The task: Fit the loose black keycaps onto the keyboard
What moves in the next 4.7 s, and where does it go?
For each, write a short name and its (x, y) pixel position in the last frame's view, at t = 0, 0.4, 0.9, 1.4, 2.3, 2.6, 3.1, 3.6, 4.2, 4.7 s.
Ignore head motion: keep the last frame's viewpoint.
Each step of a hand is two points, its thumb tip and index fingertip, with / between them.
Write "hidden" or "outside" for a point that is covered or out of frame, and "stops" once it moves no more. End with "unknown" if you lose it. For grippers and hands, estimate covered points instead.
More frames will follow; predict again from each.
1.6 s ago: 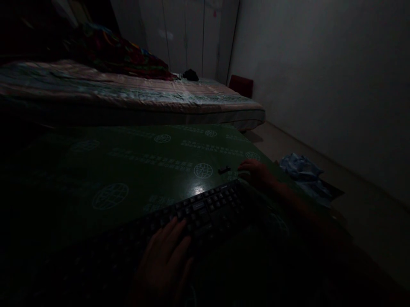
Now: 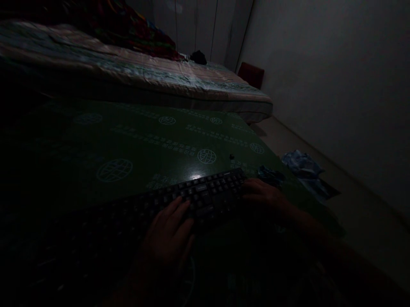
black keycap: (241, 193) (238, 192) (238, 192) (246, 191) (250, 192) hidden hidden hidden hidden hidden
left hand: (189, 231)/(193, 222) (188, 231)/(194, 222) (188, 231)/(194, 222) (194, 235)/(200, 227) (239, 203)/(239, 198) (239, 201)/(238, 199) (241, 200)/(241, 201) (241, 200)/(242, 202) (243, 203)/(244, 206) (244, 205)/(247, 201)
right hand: (247, 202)/(243, 204) (244, 205)/(240, 203) (244, 205)/(240, 203) (250, 203)/(247, 201) (250, 204)/(247, 201) (250, 205)/(246, 200) (251, 205)/(247, 201) (251, 204)/(247, 201) (248, 206)/(244, 203) (264, 195)/(259, 192)

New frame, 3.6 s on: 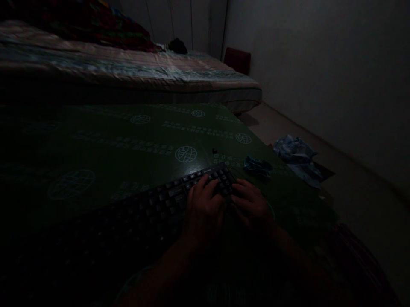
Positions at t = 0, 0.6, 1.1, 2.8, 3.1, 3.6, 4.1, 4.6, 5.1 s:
black keycap: (215, 151) (215, 151) (215, 151) hidden (225, 185) (235, 207) (238, 215) (236, 211) (240, 193)
left hand: (222, 201)/(224, 202) (224, 204)/(227, 207) (225, 207)/(230, 201) (226, 212)/(231, 205) (225, 197)/(232, 198) (240, 212)/(239, 214) (238, 226)/(239, 215) (239, 230)/(241, 219) (241, 233)/(245, 241)
right hand: (233, 204)/(229, 201) (231, 206)/(227, 203) (247, 192)/(242, 189) unknown

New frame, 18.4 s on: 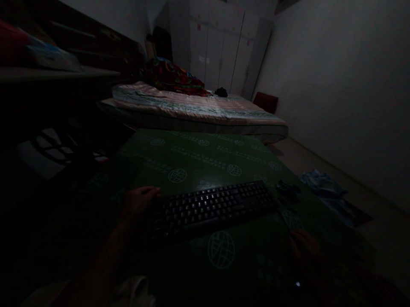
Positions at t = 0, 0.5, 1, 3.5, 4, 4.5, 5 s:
thin dark screwdriver: (283, 219) (283, 219) (283, 219) (280, 203) (273, 202) (231, 214) (182, 240)
right hand: (290, 239)/(290, 234) (289, 235)/(288, 232) (289, 235)/(286, 231) (284, 200)/(281, 199) (274, 199)/(269, 191) (232, 215)/(231, 205) (177, 257)/(170, 245)

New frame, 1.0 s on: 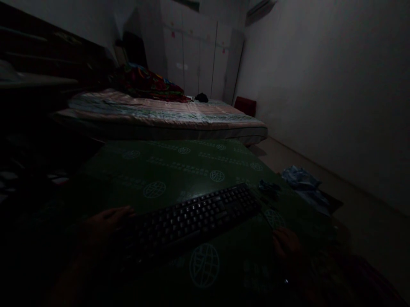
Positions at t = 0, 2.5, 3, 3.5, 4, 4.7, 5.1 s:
thin dark screwdriver: (268, 220) (265, 205) (257, 205) (215, 226) (158, 270) (161, 271) (161, 260)
right hand: (274, 237)/(273, 233) (268, 201)/(265, 201) (257, 203)/(252, 195) (214, 229)/(214, 217) (148, 294)/(141, 279) (154, 294)/(146, 278) (155, 266)/(161, 245)

